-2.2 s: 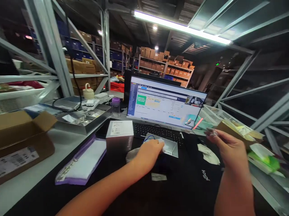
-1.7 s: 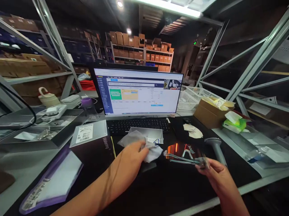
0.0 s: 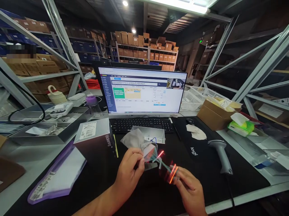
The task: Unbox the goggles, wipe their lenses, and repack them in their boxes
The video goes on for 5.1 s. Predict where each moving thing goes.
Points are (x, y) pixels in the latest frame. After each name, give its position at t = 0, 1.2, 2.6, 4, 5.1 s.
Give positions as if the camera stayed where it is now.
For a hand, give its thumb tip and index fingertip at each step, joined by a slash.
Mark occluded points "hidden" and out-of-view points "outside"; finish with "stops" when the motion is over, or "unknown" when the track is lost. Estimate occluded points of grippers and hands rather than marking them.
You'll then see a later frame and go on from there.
red mirrored goggles: (163, 164) (138, 162) hidden hidden hidden
grey drawstring pouch: (138, 143) (126, 157) (117, 167) (135, 163) (143, 154)
left hand: (141, 158)/(145, 164) (122, 173)/(128, 174) (124, 184)/(130, 181) (104, 204)/outside (135, 161)/(135, 165)
right hand: (175, 177)/(170, 172) (151, 164)/(144, 165) (141, 170)/(139, 178) (184, 148)/(182, 151) (153, 167)/(153, 131)

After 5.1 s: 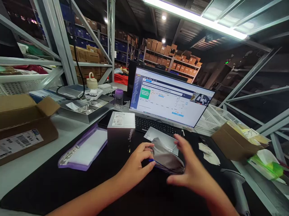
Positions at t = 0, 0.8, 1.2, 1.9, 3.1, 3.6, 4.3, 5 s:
grey drawstring pouch: (166, 157) (160, 183) (144, 175) (155, 177) hidden hidden hidden hidden
black zippered goggle case: (164, 170) (146, 192) (143, 187) (156, 188) (158, 181) (155, 181) (154, 181) (163, 186)
left hand: (153, 161)/(153, 165) (141, 200)/(149, 198) (146, 201)/(148, 196) (145, 195)/(152, 180) (154, 197)/(160, 161) (131, 183)/(127, 191) (163, 188)/(157, 193) (141, 195)/(153, 166)
right hand: (171, 174)/(177, 138) (160, 187)/(160, 171) (149, 188)/(142, 173) outside/(157, 180) (162, 198)/(160, 160) (170, 192)/(164, 164) (151, 193)/(144, 166) (180, 177)/(175, 180)

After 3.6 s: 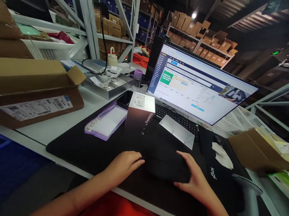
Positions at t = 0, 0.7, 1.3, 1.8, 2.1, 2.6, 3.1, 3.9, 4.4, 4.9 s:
black zippered goggle case: (165, 166) (166, 166) (173, 173) (183, 173) (181, 172) (212, 181) (236, 192) (175, 151) (172, 145) (188, 146)
silver inner box tray: (177, 131) (177, 131) (177, 131) (177, 131) (177, 131) (177, 131) (177, 150) (167, 152) (165, 149) (160, 156)
left hand: (143, 161)/(139, 166) (174, 175)/(167, 177) (151, 174)/(165, 152) (160, 210)/(178, 158) (164, 197)/(186, 159) (174, 148)/(181, 133) (165, 156)/(167, 159) (159, 161)/(165, 152) (160, 164)/(164, 150) (159, 161)/(158, 137)
right hand: (178, 179)/(177, 153) (160, 175)/(158, 150) (192, 170)/(185, 170) unknown

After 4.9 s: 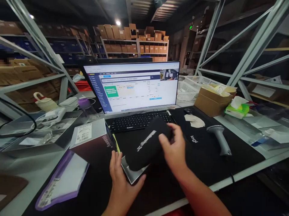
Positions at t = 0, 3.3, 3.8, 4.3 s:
black zippered goggle case: (147, 143) (181, 154) hidden hidden
silver inner box tray: (137, 167) (184, 156) hidden hidden
printed Wakening box sleeve: (93, 144) hidden (150, 166) (158, 151)
right hand: (161, 135)/(164, 126) (196, 170)/(188, 136) (165, 175)/(162, 142) (214, 136)/(218, 136)

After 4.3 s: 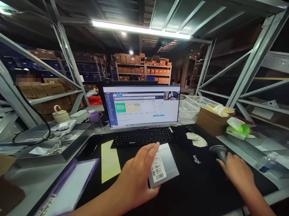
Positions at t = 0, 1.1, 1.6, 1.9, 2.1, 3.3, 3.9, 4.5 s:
printed Wakening box sleeve: (160, 166) (162, 179) (152, 175) (149, 176) stops
grey barcode scanner: (220, 155) hidden hidden hidden hidden (70, 211) (89, 207) (100, 205)
purple plastic bag with label: (70, 188) (70, 188) (70, 188) (70, 188) (70, 188) (69, 195) (77, 192) (80, 187)
left hand: (152, 180)/(159, 145) (156, 201)/(153, 169) (148, 213)/(157, 212) (121, 210)/(123, 187) (51, 190)/(55, 182) (56, 215)/(62, 213) (80, 214)/(80, 200) (90, 215)/(86, 199)

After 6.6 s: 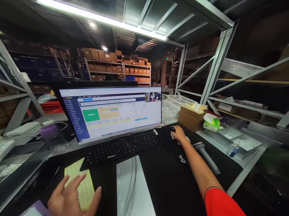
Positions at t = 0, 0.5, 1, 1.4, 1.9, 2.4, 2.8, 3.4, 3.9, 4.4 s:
right hand: (174, 134)/(175, 130) (173, 132)/(172, 127) (173, 132)/(172, 127) (172, 131)/(174, 126) (153, 131)/(153, 127) outside/(72, 212) outside/(78, 209) (75, 215)/(76, 210) (75, 214)/(77, 209) outside

